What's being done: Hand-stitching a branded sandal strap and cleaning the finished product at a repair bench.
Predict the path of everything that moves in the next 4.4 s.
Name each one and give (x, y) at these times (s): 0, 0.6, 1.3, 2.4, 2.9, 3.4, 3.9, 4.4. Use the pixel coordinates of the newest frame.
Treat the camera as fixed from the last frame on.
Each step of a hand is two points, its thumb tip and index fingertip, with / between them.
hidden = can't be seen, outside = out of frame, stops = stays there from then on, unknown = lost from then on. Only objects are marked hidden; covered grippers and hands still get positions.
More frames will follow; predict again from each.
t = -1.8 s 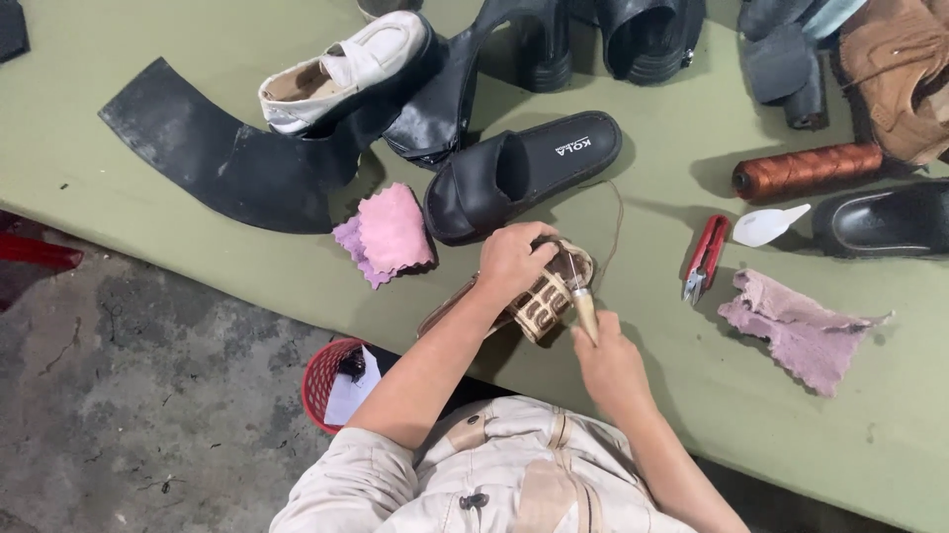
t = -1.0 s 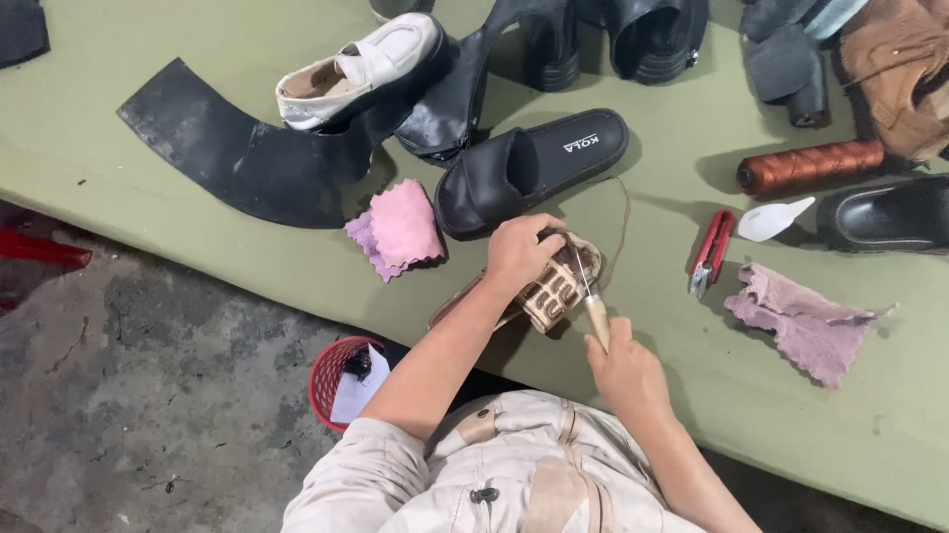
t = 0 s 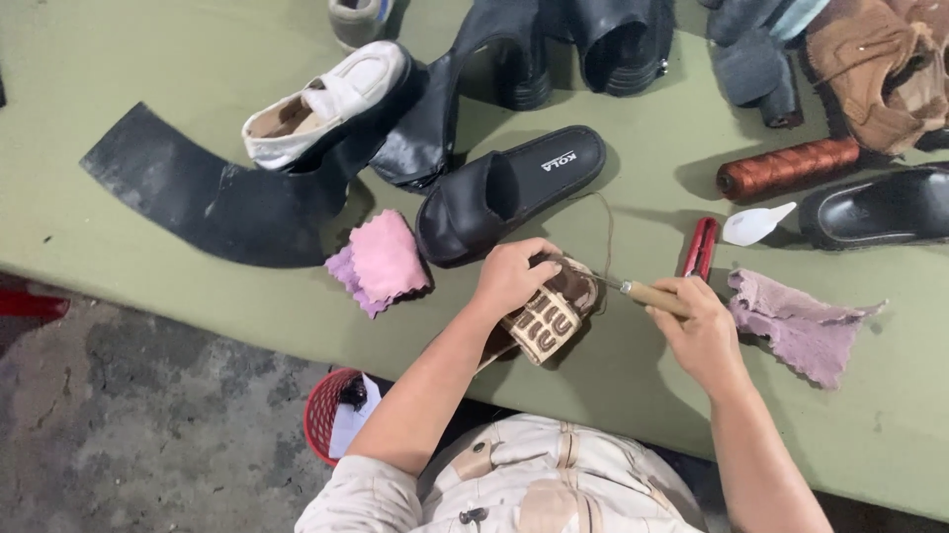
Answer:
brown sandal with beige logo strap: (529, 323) (528, 320) (530, 322) (501, 317) (501, 317) (501, 317) (501, 317) (531, 322)
wooden-handled awl: (644, 293) (642, 287) (634, 301) (622, 309) (625, 304) (625, 304) (628, 305) (628, 321)
left hand: (555, 268)/(558, 255) (555, 266)/(558, 255) (557, 265)/(561, 254) (528, 364)/(549, 330) (454, 298)/(465, 282) (453, 379)/(469, 364) (592, 416)/(625, 386) (569, 281)/(572, 250)
right hand: (654, 309)/(657, 289) (663, 309)/(666, 289) (626, 317)/(631, 288) (618, 307)/(636, 292) (614, 303)/(632, 289) (617, 306)/(634, 292) (618, 310)/(633, 294) (631, 314)/(621, 301)

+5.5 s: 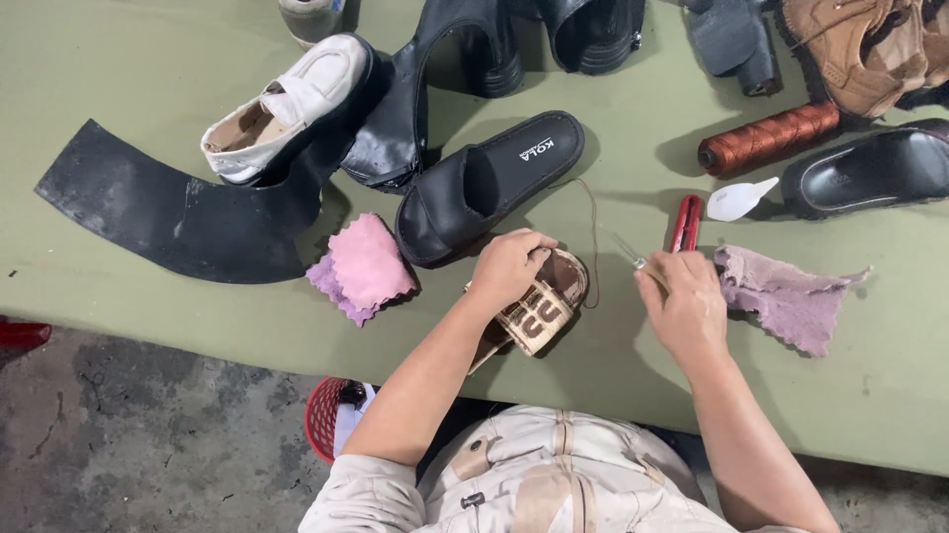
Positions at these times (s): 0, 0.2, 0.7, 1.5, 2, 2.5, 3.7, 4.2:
wooden-handled awl: (649, 272) (669, 290) (669, 290) (592, 331) (590, 328) (585, 328) (586, 300) (591, 297)
left hand: (543, 250)/(552, 248) (541, 249)/(553, 247) (547, 256)/(551, 251) (552, 249)/(549, 247) (552, 248)/(550, 247) (552, 249)/(548, 247) (549, 255)/(551, 248) (542, 287)/(528, 258)
right hand: (636, 276)/(651, 261) (586, 278)/(593, 259) (575, 255)/(579, 259) (582, 326)/(587, 302) (583, 320)/(588, 299) (577, 319)/(582, 300) (579, 292)/(578, 278) (583, 300)/(584, 284)

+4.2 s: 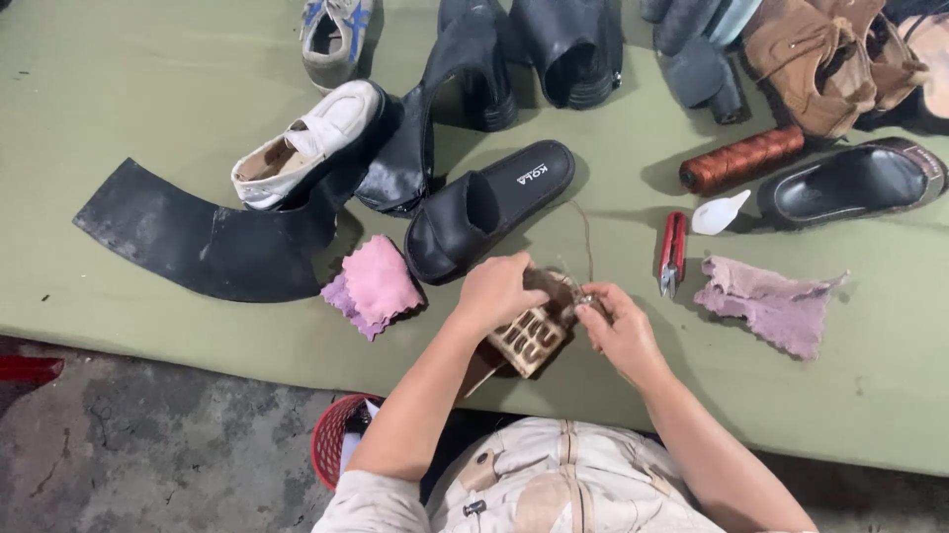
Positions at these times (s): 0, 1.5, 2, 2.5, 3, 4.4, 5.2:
wooden-handled awl: (590, 303) (688, 308) stops
length of brown thread: (587, 241) (574, 242) (571, 231) (572, 239) (574, 265) (572, 251) (583, 234)
left hand: (544, 297)/(530, 272) (543, 292)/(549, 265) (537, 270)/(544, 259) (541, 266)/(547, 247) (540, 266)/(548, 254) (538, 260)/(540, 261) (540, 260)/(542, 258)
right hand: (584, 310)/(584, 296) (581, 297)/(608, 261) (554, 261)/(558, 257) (585, 296)/(592, 266) (590, 281)/(591, 273) (561, 252)/(560, 246) (556, 257)/(552, 253)

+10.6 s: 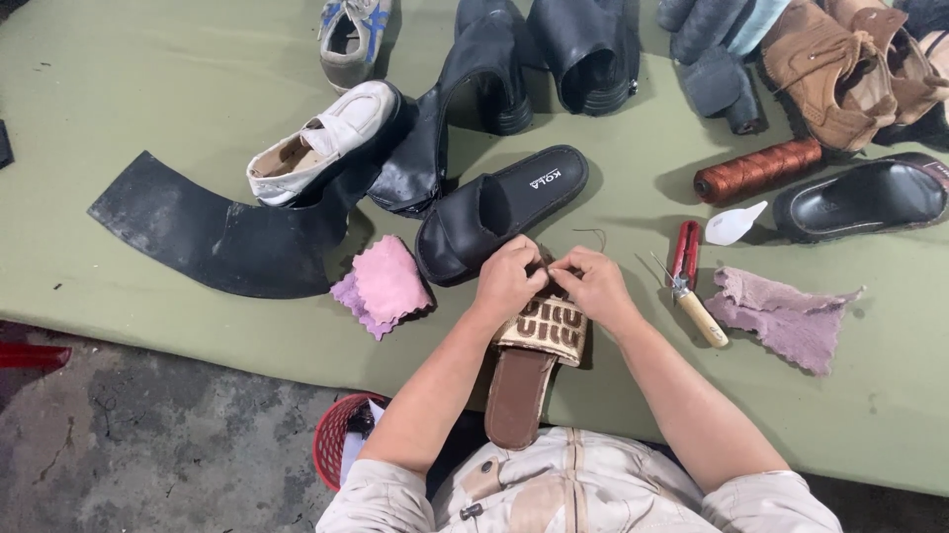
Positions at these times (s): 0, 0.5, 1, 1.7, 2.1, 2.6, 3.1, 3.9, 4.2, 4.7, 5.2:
length of brown thread: (599, 235) (580, 265) (598, 240) (599, 238) (595, 237) (573, 265) (596, 255) (638, 238) stops
left hand: (545, 272)/(536, 269) (532, 270)/(530, 275) (535, 274)/(535, 276) (536, 272)/(537, 275) (537, 278)/(541, 258) (541, 276)/(540, 263) (534, 273)/(538, 267) (536, 281)/(543, 278) (544, 291)/(546, 286) (541, 275)/(553, 254) (509, 238)/(510, 262)
right hand: (554, 274)/(550, 270) (583, 251)/(575, 248) (547, 278)/(546, 269) (550, 277)/(546, 270) (559, 267)/(558, 264) (573, 267)/(579, 254) (800, 245)/(823, 237) (571, 302)/(555, 269) (567, 301)/(555, 269) (567, 278)/(556, 253) (565, 275)/(558, 247)

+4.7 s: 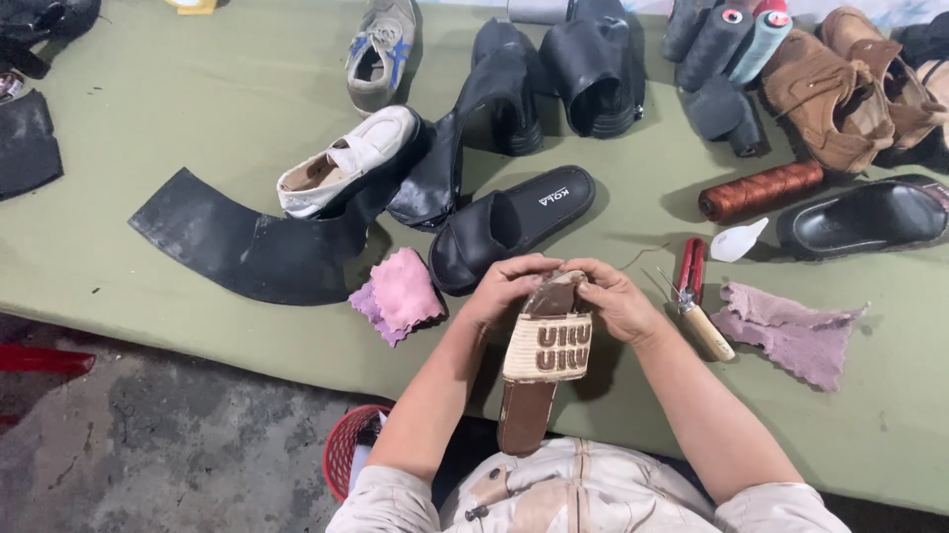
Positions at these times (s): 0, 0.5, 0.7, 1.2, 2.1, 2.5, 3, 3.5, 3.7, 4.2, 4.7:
left hand: (549, 285)/(561, 266) (520, 250)/(520, 274) (513, 246)/(515, 269) (542, 279)/(526, 294) (546, 280)/(558, 253) (546, 281)/(528, 296) (524, 255)/(511, 272) (518, 258)/(504, 276) (520, 255)/(511, 271) (516, 253)/(507, 271) (547, 277)/(544, 279)
right hand: (574, 290)/(564, 267) (573, 287)/(566, 261) (571, 288)/(561, 264) (570, 290)/(564, 264) (567, 305)/(560, 280) (575, 300)/(581, 269) (593, 334)/(581, 341) (519, 444)/(523, 444) (587, 338)/(574, 312) (554, 293)/(549, 283) (563, 287)/(559, 276)

